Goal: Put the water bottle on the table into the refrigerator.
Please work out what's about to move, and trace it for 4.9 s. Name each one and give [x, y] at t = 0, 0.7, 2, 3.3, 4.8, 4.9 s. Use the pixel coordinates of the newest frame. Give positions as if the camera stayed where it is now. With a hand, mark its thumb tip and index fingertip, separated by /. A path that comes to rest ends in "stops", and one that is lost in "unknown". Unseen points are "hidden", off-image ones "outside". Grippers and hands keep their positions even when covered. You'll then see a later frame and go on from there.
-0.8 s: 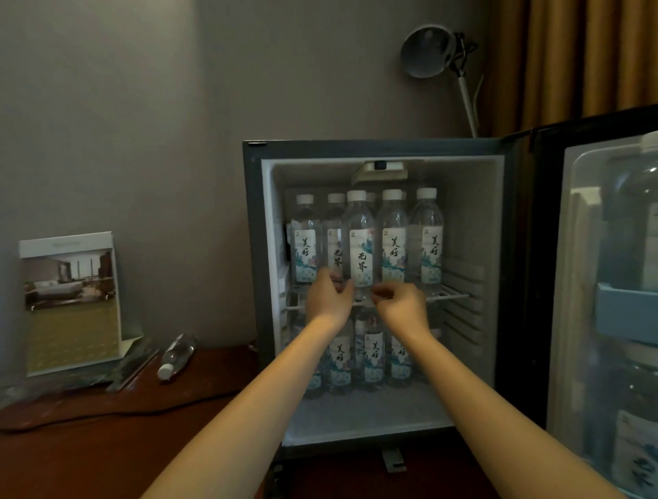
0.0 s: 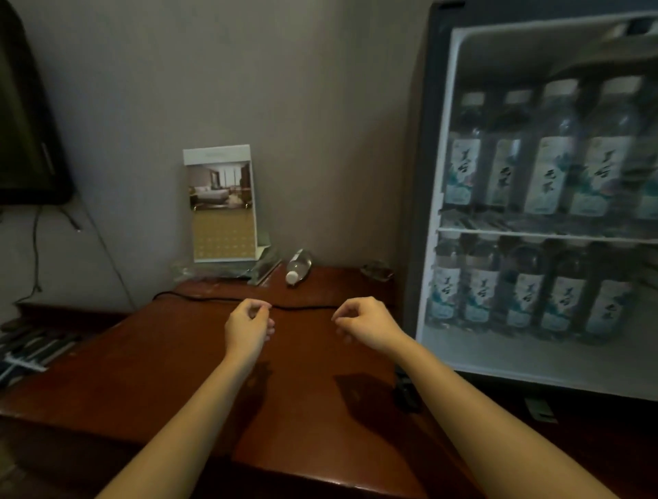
clear water bottle with white cap: [299, 266] [299, 266] [298, 264] [289, 275] [499, 161] [508, 161]
left hand: [262, 306]/[271, 307] [268, 292]/[272, 288] [291, 273]/[287, 290] [278, 208]/[274, 228] [509, 161]/[481, 149] [512, 161]/[486, 144]
right hand: [339, 317]/[330, 320] [317, 292]/[315, 289] [320, 295]/[319, 291] [296, 289]/[281, 292] [487, 185]/[520, 151] [493, 183]/[526, 153]

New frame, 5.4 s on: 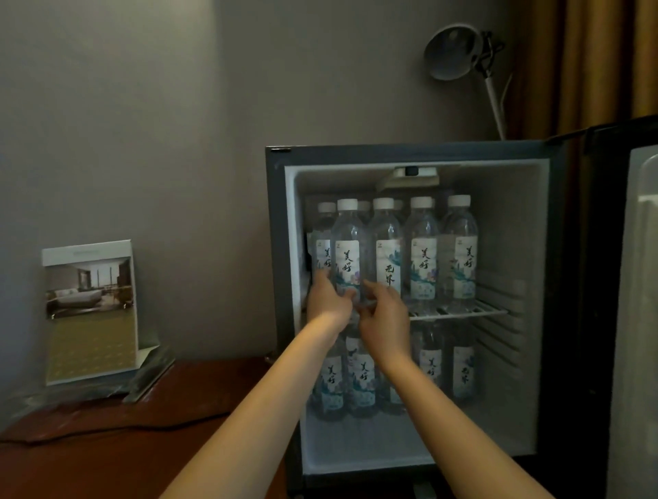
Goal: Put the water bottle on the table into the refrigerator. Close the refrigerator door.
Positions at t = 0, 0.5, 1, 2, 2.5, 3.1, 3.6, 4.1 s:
dark gray mini refrigerator door: [622, 319] [622, 319] [622, 319] outside hidden outside [449, 345] [445, 330]
left hand: [351, 286]/[333, 267] [359, 298]/[331, 276] [475, 312]/[468, 287] outside unknown
right hand: [364, 306]/[364, 277] [385, 313]/[376, 282] outside unknown

